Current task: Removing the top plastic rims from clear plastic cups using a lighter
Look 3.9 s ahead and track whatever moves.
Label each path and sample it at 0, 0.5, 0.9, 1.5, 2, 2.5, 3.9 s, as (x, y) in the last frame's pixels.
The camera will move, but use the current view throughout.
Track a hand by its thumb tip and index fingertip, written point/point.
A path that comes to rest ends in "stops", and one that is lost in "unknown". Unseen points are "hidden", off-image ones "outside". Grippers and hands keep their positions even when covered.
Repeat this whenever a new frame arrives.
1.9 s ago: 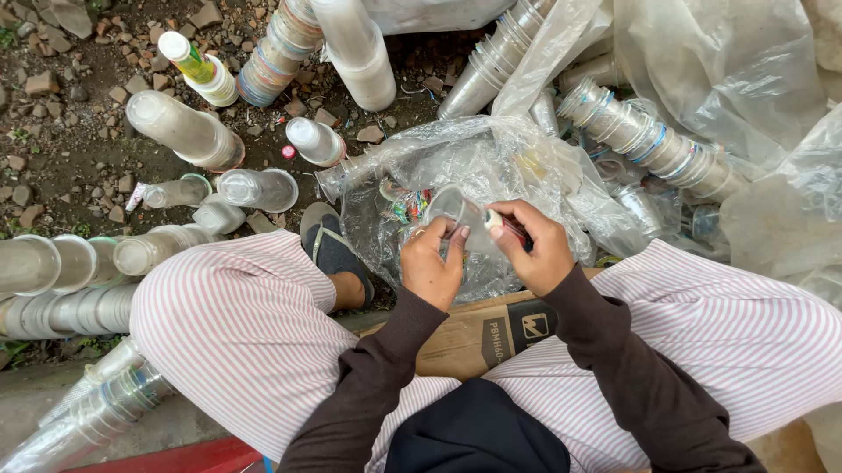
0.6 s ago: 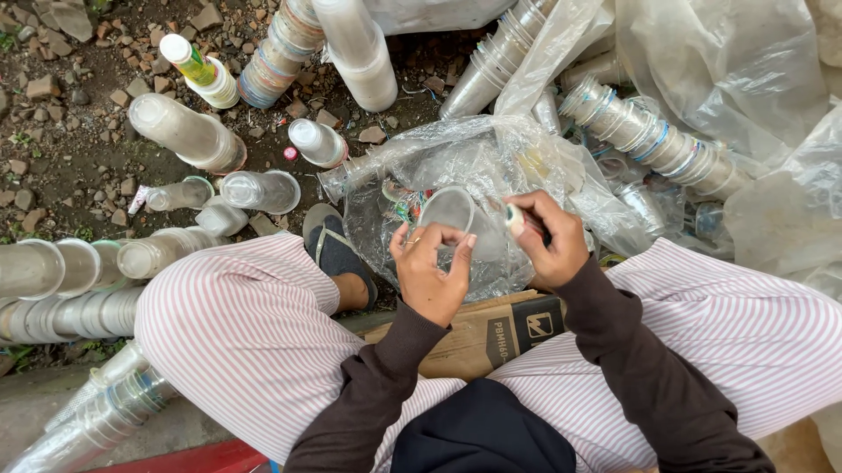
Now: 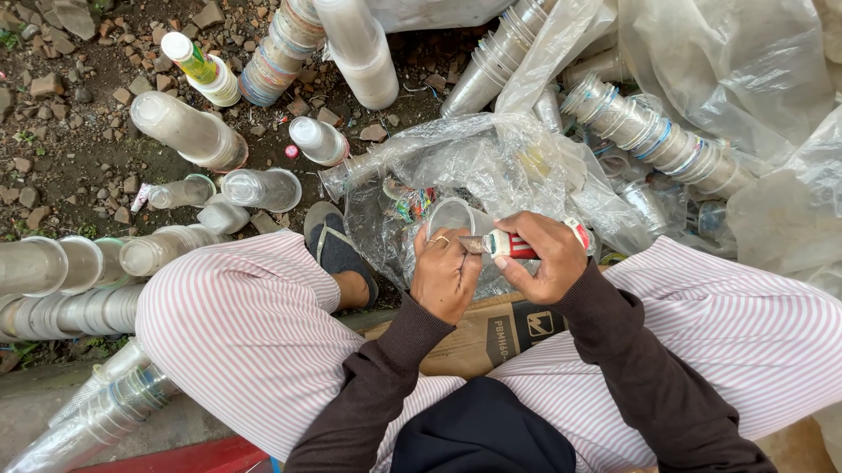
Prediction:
red and white utility knife: (524, 244) (553, 210) (523, 245) (530, 231) (529, 240) (535, 238) (526, 243)
clear plastic cup: (459, 229) (486, 246) (461, 226) (471, 233) (464, 227) (470, 239) (450, 226)
left hand: (476, 247)/(475, 255) (472, 247)/(472, 265) (472, 239)/(479, 242) (473, 236)/(478, 258) (481, 247)/(476, 268) (493, 252)/(478, 272) (472, 239)/(468, 258)
right hand: (496, 260)/(499, 228) (522, 214)/(531, 189) (493, 260)/(496, 230) (497, 246)/(503, 216) (497, 255)/(503, 225) (506, 255)/(506, 224) (485, 258)/(502, 228)

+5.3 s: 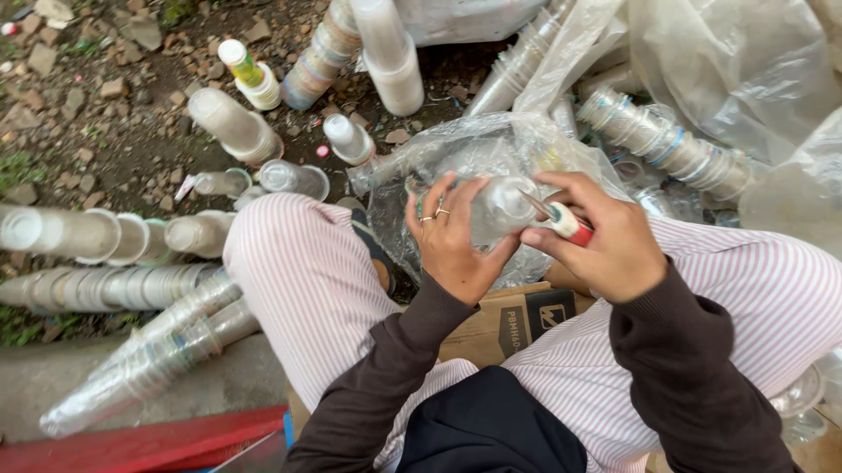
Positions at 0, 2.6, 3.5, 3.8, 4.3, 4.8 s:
red and white utility knife: (568, 225) (746, 43) (652, 41) (651, 49) (668, 26) (653, 23)
clear plastic cup with blue rim: hidden hidden (581, 82) (597, 91) (622, 68) (587, 42)
left hand: (527, 227)/(489, 181) (261, 237)/(225, 205) (382, 275)/(379, 248) (378, 266)/(378, 235) (361, 183)/(347, 154) (361, 175)/(348, 146)
right hand: (524, 238)/(532, 178) (730, 57)/(732, 51) (609, 77)/(607, 77) (611, 96)/(609, 95) (618, 63)/(625, 62) (624, 38)/(606, 19)

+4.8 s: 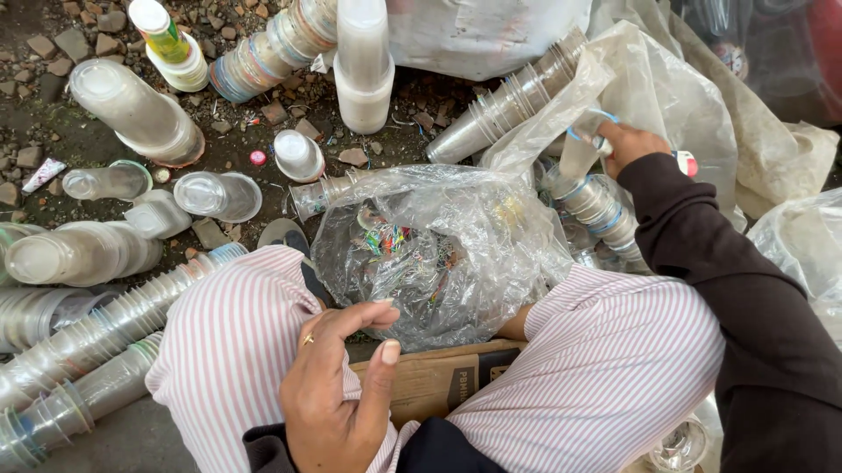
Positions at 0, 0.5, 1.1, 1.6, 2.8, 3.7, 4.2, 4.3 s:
red and white utility knife: (645, 155) (595, 290) (616, 344) (602, 342) (602, 323) (565, 356) (567, 335) (558, 345)
clear plastic cup with blue rim: (581, 147) (519, 273) (549, 361) (539, 352) (539, 355) (502, 318) (521, 340) (519, 331)
left hand: (395, 351)/(383, 309) (524, 349)/(448, 268) (575, 413)/(552, 317) (560, 397)/(534, 318) (561, 387)/(544, 389) (507, 338)/(511, 341) (511, 342)/(510, 348) (526, 345)/(520, 359)
right hand: (615, 157)/(605, 134) (565, 287)/(550, 279) (568, 346)/(568, 330) (562, 337)/(566, 316) (555, 313)/(559, 311) (539, 365)/(544, 335) (551, 343)/(555, 309) (540, 359)/(539, 320)

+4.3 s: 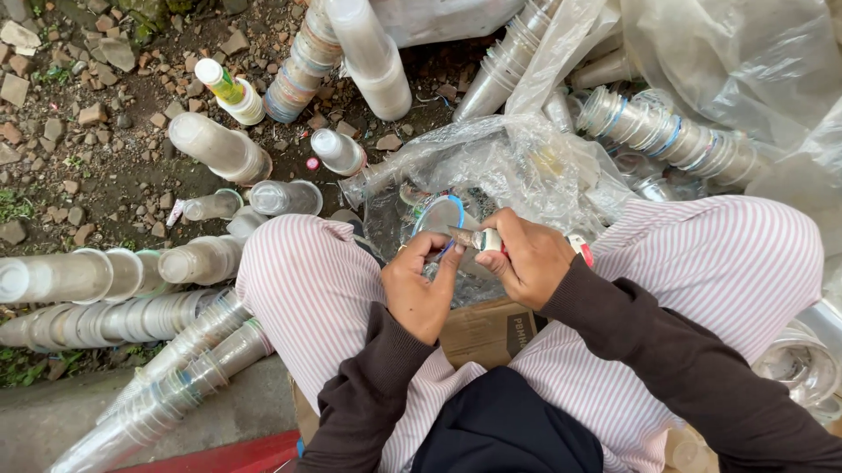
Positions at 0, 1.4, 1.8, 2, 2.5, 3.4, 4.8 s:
red and white utility knife: (503, 243) (529, 222) (507, 254) (512, 253) (518, 258) (522, 235) (516, 255)
clear plastic cup with blue rim: (447, 234) (461, 256) (453, 245) (460, 248) (457, 245) (475, 266) (467, 260)
left hand: (458, 245)/(455, 258) (448, 255)/(442, 267) (466, 260)/(454, 277) (472, 256)/(460, 276) (460, 257)/(456, 258) (461, 256)/(453, 267) (464, 258)/(457, 271)
right hand: (481, 257)/(486, 227) (512, 218)/(524, 214) (482, 266)/(489, 245) (488, 263)/(497, 245) (491, 277)/(495, 252) (503, 247)/(510, 229) (490, 274)/(486, 244)

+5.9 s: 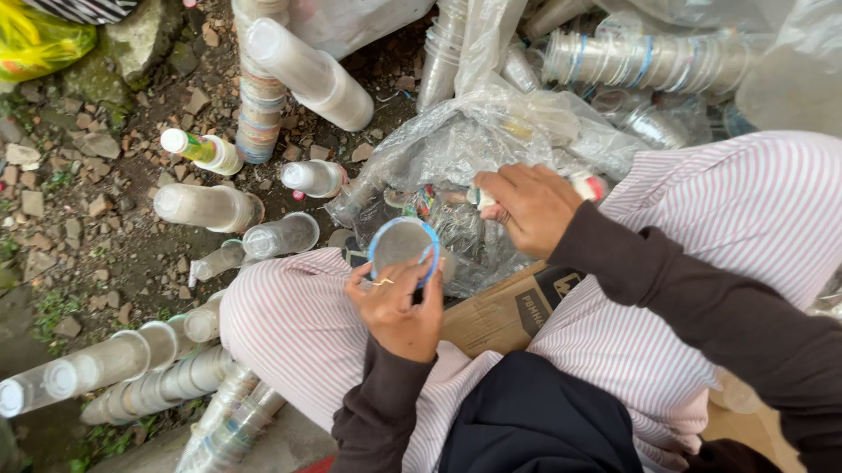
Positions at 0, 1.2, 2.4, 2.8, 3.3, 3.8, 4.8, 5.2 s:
red and white utility knife: (524, 194) (492, 243) (493, 239) (495, 234) (504, 220) (486, 232) (532, 217) (497, 249)
clear plastic cup with blue rim: (407, 255) (436, 258) (432, 258) (443, 272) (460, 257) (447, 256) (461, 269) (455, 267)
left hand: (438, 257)/(437, 273) (451, 258)/(435, 287) (448, 268)/(432, 298) (452, 268)/(437, 301) (466, 271)/(450, 281) (447, 257)/(450, 267) (456, 279)/(457, 299) (448, 267)/(455, 278)
right hand: (485, 213)/(478, 176) (483, 274)/(450, 231) (481, 274)/(450, 227) (482, 256)/(464, 229) (476, 246)/(444, 206) (466, 247)/(468, 222) (487, 234)/(505, 210) (467, 286)/(477, 252)

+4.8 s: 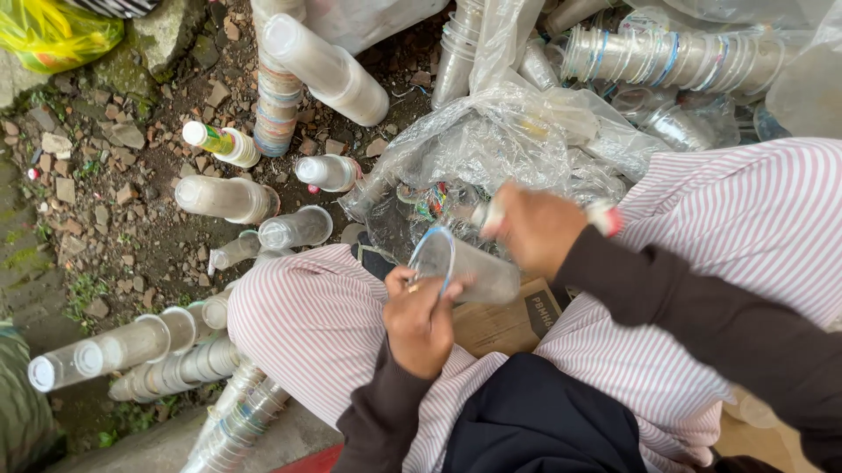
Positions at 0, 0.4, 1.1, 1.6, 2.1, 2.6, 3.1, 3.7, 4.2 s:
red and white utility knife: (537, 217) (501, 250) (508, 246) (500, 251) (553, 206) (508, 240) (502, 253) (509, 209) (504, 242)
clear plastic cup with blue rim: (464, 269) (459, 267) (472, 282) (460, 273) (481, 285) (482, 286) (449, 260) (461, 265) (459, 267)
left hand: (460, 279)/(461, 299) (452, 267)/(459, 279) (452, 269)/(451, 303) (461, 269)/(453, 293) (468, 292)/(458, 319) (470, 278)/(476, 287) (450, 263)/(448, 288) (456, 269)/(463, 280) (460, 269)/(461, 284)
right hand: (491, 234)/(510, 210) (470, 287)/(481, 252) (477, 286)/(490, 247) (474, 278)/(477, 248) (502, 210)/(524, 199) (484, 266)/(474, 252) (478, 280)/(479, 247) (498, 217)/(501, 200) (483, 280)/(469, 231)

